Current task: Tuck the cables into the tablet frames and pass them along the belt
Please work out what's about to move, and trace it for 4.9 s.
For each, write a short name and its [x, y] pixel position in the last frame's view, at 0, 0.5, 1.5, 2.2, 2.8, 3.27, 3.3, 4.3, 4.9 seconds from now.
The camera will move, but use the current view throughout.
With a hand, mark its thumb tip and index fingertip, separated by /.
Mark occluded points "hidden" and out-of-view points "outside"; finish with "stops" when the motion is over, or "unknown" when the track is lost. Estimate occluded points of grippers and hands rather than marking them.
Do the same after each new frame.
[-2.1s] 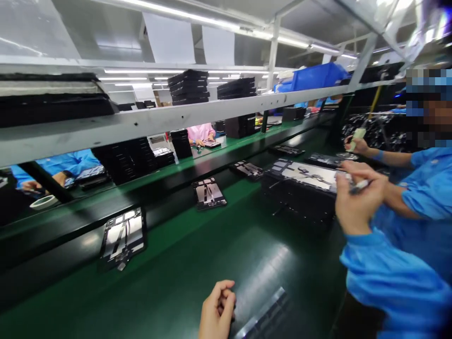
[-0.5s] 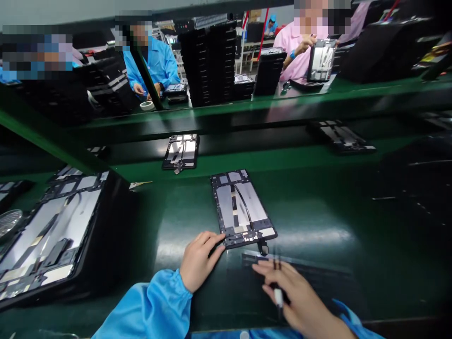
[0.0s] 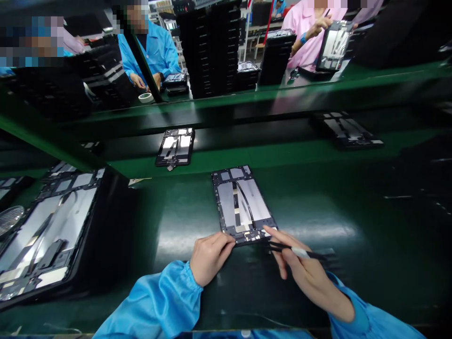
black tweezers with white wrap: [299, 252] [252, 247] [248, 246] [267, 244] [269, 247] [275, 250] [277, 250] [259, 212] [248, 213]
left hand: [233, 243]/[235, 244] [232, 241]/[235, 235] [223, 251]/[232, 243] [226, 250]/[235, 241] [223, 251]/[233, 243] [220, 267]/[228, 257] [219, 273]/[228, 263] [227, 263]/[233, 258] [226, 250]/[231, 245]
right hand: [280, 246]/[261, 230] [241, 239]/[233, 235] [243, 237]/[233, 235] [251, 241]/[247, 241] [253, 244]/[246, 242] [254, 250]/[251, 251] [255, 251]/[253, 253] [243, 219]/[251, 221] [234, 223]/[241, 222]

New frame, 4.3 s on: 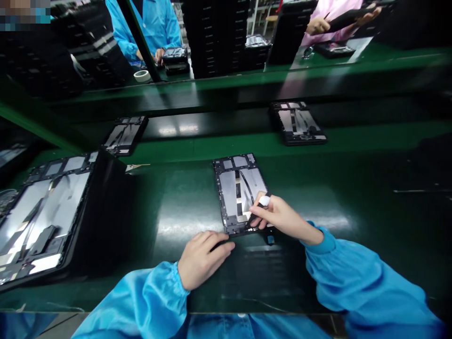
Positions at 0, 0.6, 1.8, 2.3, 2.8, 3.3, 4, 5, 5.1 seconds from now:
open tablet frame with cables: [242, 193] [242, 189] [244, 187] [246, 186] [246, 188] [215, 168] [185, 126] stops
open tablet frame with cables: [298, 123] [298, 123] [298, 123] [298, 123] [298, 123] [298, 123] [244, 129] [250, 202] [249, 201]
black tweezers with white wrap: [263, 202] [250, 202] [267, 208] [267, 207] [275, 204] [255, 172] [273, 146] [256, 247] [257, 246]
left hand: [227, 252]/[233, 247] [227, 239]/[232, 234] [223, 239]/[235, 232] [224, 239]/[237, 230] [227, 236]/[241, 229] [220, 205]/[222, 195] [221, 149]/[221, 136] [237, 246]/[237, 244] [236, 245]/[236, 244]
right hand: [245, 209]/[253, 211] [235, 213]/[243, 212] [251, 212]/[256, 217] [252, 211]/[256, 216] [259, 203]/[266, 210] [246, 166]/[238, 163] [264, 141]/[271, 133] [242, 241]/[234, 239] [242, 240]/[235, 236]

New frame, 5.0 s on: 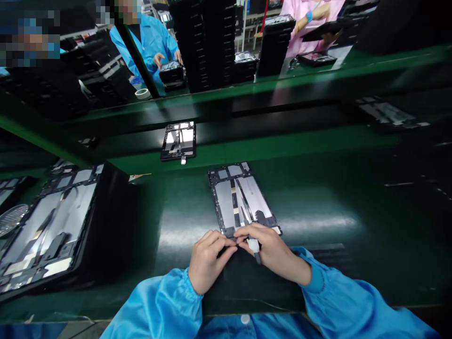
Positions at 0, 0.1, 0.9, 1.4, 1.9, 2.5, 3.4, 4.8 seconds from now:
black tweezers with white wrap: [254, 246] [254, 244] [248, 243] [270, 249] [279, 240] [277, 250] [256, 215] [248, 214]
left hand: [235, 246]/[236, 245] [235, 245]/[234, 245] [223, 252]/[236, 244] [226, 252]/[235, 242] [222, 251]/[235, 244] [224, 273]/[234, 266] [224, 260]/[232, 254] [222, 253]/[234, 246]
right hand: [240, 241]/[232, 239] [240, 240]/[233, 237] [245, 239]/[231, 230] [253, 245]/[247, 243] [262, 237]/[255, 237] [254, 251]/[251, 252] [240, 225]/[248, 226] [236, 222]/[242, 223]

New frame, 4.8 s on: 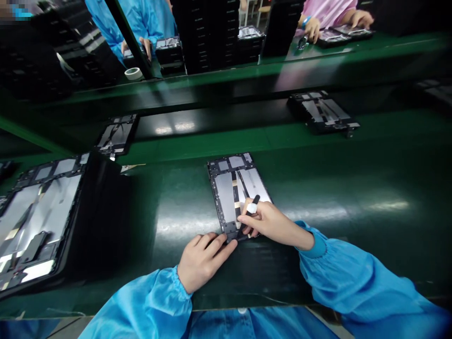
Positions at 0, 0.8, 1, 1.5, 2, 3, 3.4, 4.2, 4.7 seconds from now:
open tablet frame with cables: [239, 195] [241, 194] [241, 193] [244, 195] [201, 128] [170, 125] stops
open tablet frame with cables: [323, 111] [323, 111] [323, 111] [323, 111] [323, 111] [276, 166] [252, 199] [243, 193] [241, 192]
black tweezers with white wrap: [251, 209] [268, 213] [267, 213] [295, 197] [313, 155] [300, 186] [290, 214] [248, 230] [247, 231]
left hand: [222, 250]/[235, 242] [222, 247]/[237, 238] [222, 246]/[236, 237] [227, 245]/[237, 238] [200, 155]/[205, 146] [239, 198]/[236, 174] [220, 232]/[216, 206] [229, 230]/[229, 229] [228, 234]/[227, 234]
right hand: [238, 218]/[243, 219] [252, 218]/[256, 225] [252, 218]/[256, 226] [273, 194]/[274, 202] [308, 145]/[296, 144] [285, 199]/[287, 169] [276, 226]/[272, 196] [234, 227]/[228, 223] [235, 229]/[227, 221]

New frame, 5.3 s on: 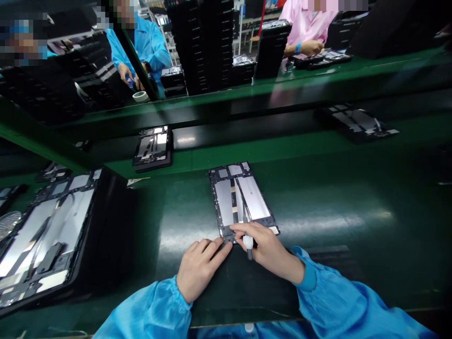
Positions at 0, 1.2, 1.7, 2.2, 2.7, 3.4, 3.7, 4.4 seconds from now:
black tweezers with white wrap: [248, 242] [276, 239] [273, 241] [265, 252] [278, 250] [263, 262] [251, 210] [243, 211]
left hand: [219, 253]/[229, 243] [222, 250]/[232, 241] [222, 250]/[233, 241] [220, 252]/[230, 244] [232, 306]/[241, 294] [231, 312]/[242, 303] [225, 260]/[230, 254] [223, 250]/[228, 244]
right hand: [241, 238]/[227, 229] [258, 235]/[257, 240] [255, 236]/[254, 241] [248, 250]/[241, 247] [257, 251]/[257, 258] [244, 265]/[251, 275] [234, 222]/[244, 223] [229, 222]/[236, 225]

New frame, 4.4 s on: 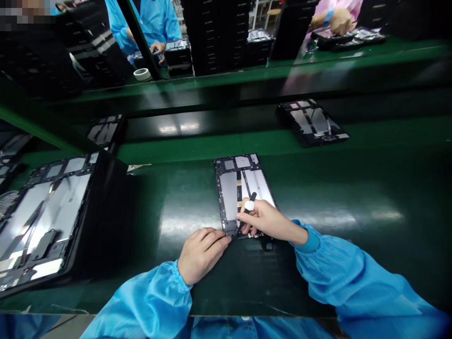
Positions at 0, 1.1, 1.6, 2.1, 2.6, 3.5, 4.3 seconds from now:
open tablet frame with cables: [244, 194] [243, 195] [244, 195] [243, 195] [230, 167] [182, 127] [182, 127]
open tablet frame with cables: [312, 122] [312, 122] [312, 122] [312, 122] [312, 122] [278, 138] [270, 209]
black tweezers with white wrap: [249, 206] [272, 211] [271, 214] [272, 212] [290, 179] [298, 154] [292, 245]
left hand: [225, 244]/[231, 239] [222, 244]/[234, 238] [223, 243]/[238, 236] [228, 242]/[243, 233] [236, 199]/[240, 188] [236, 155]/[235, 147] [245, 248]/[248, 247]
right hand: [233, 217]/[240, 220] [254, 215]/[257, 222] [253, 217]/[257, 225] [255, 216]/[259, 224] [278, 171]/[264, 168] [287, 149]/[290, 139] [274, 237]/[265, 223]

